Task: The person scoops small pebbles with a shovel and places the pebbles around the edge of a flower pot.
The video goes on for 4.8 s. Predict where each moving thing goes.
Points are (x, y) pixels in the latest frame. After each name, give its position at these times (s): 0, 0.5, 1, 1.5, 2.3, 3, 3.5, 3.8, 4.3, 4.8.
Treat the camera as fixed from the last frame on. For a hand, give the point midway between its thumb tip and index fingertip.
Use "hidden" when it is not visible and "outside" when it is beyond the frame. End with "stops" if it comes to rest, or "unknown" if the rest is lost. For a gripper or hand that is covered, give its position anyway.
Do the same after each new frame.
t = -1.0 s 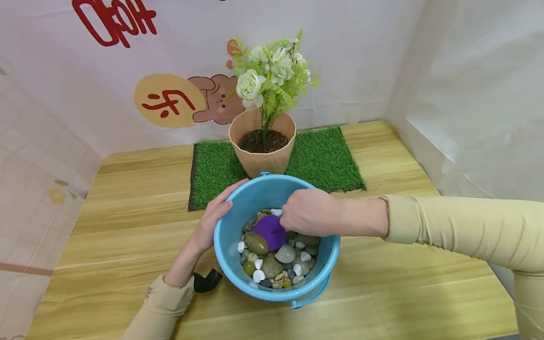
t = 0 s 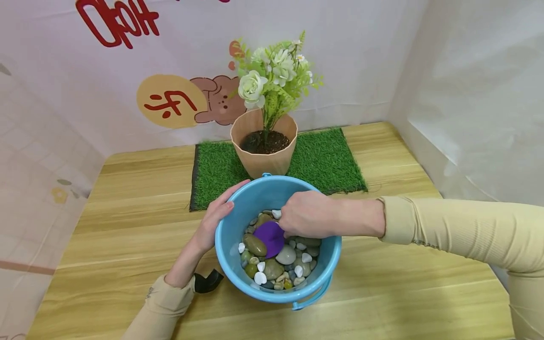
purple plastic shovel: (272, 237) (272, 238) (270, 236) (269, 236) (287, 211) (309, 154) (307, 136) (306, 130) (305, 126) (305, 121)
oval brown stone with small pale pebbles: (255, 245) (254, 247) (252, 244) (250, 243) (268, 214) (289, 151) (290, 132) (289, 126) (289, 123) (289, 121)
right hand: (293, 236) (296, 237) (295, 235) (296, 235) (320, 212) (333, 159) (332, 142) (324, 134) (322, 131) (328, 125)

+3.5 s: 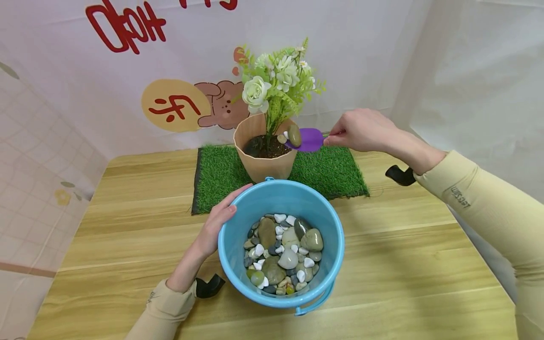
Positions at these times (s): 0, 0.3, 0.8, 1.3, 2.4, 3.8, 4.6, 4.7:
purple plastic shovel: (309, 140) (308, 135) (308, 130) (308, 125) (305, 134) (305, 236) (292, 242) (292, 243)
oval brown stone with small pale pebbles: (293, 136) (292, 130) (292, 127) (292, 125) (278, 150) stops
right hand: (334, 146) (326, 138) (324, 136) (331, 129) (333, 139) (338, 234) (312, 232) (313, 232)

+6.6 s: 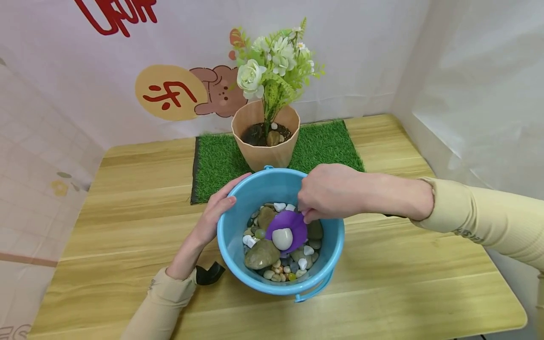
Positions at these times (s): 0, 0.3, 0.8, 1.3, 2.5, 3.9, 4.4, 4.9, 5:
purple plastic shovel: (290, 230) (290, 230) (286, 232) (279, 236) (299, 187) (305, 122) (303, 123) (308, 109) (308, 107)
large brown stone and pale gray pebble: (270, 248) (270, 250) (268, 249) (261, 245) (279, 188) (290, 118) (283, 120) (275, 139) (275, 139)
right hand: (316, 221) (316, 220) (314, 222) (304, 229) (318, 187) (324, 124) (326, 125) (330, 107) (330, 106)

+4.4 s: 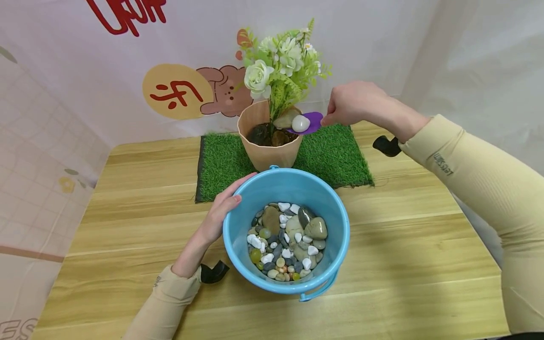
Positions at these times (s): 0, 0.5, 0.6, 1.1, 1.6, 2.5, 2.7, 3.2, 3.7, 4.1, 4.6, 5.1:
purple plastic shovel: (309, 123) (314, 110) (315, 108) (311, 115) (312, 137) (299, 207) (294, 215) (283, 215) (274, 220) (278, 219) (281, 225) (281, 225)
large brown stone and pale gray pebble: (292, 120) (284, 138) stops
right hand: (333, 125) (337, 107) (337, 107) (335, 116) (340, 145) (334, 212) (332, 211) (313, 212) (307, 221) (307, 217) (309, 222) (309, 225)

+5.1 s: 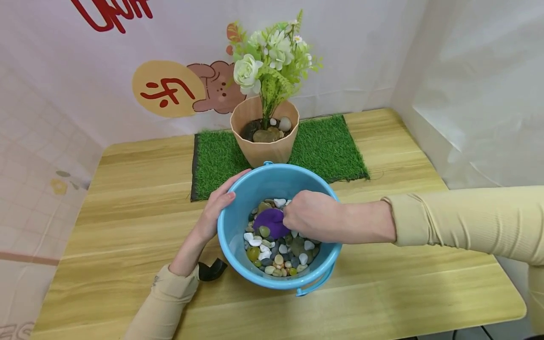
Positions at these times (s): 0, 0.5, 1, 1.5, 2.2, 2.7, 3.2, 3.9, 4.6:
purple plastic shovel: (273, 223) (275, 225) (276, 229) (277, 233) (277, 232) (276, 232) (276, 233) (277, 236) (272, 233)
bunch of small tan and gray pebbles: (264, 231) (264, 233) (266, 237) (268, 238) (268, 238) (267, 238) (267, 238) (265, 240) (258, 244)

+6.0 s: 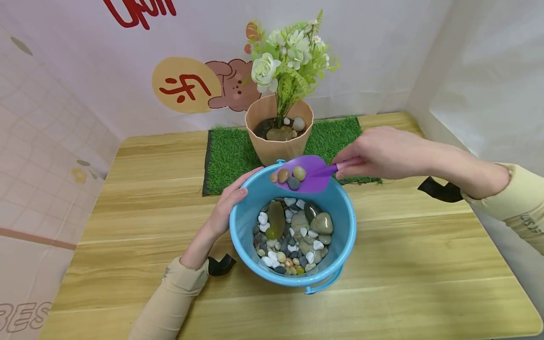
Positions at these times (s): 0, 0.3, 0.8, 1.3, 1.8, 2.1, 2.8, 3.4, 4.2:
purple plastic shovel: (308, 174) (321, 141) (327, 118) (323, 110) (320, 103) (324, 104) (320, 125) (294, 187) (284, 227)
bunch of small tan and gray pebbles: (290, 177) (304, 141) (311, 117) (309, 110) (296, 128) (296, 128) hidden hidden hidden
right hand: (337, 179) (348, 148) (350, 123) (345, 116) (347, 110) (353, 111) (358, 136) (333, 192) (314, 218)

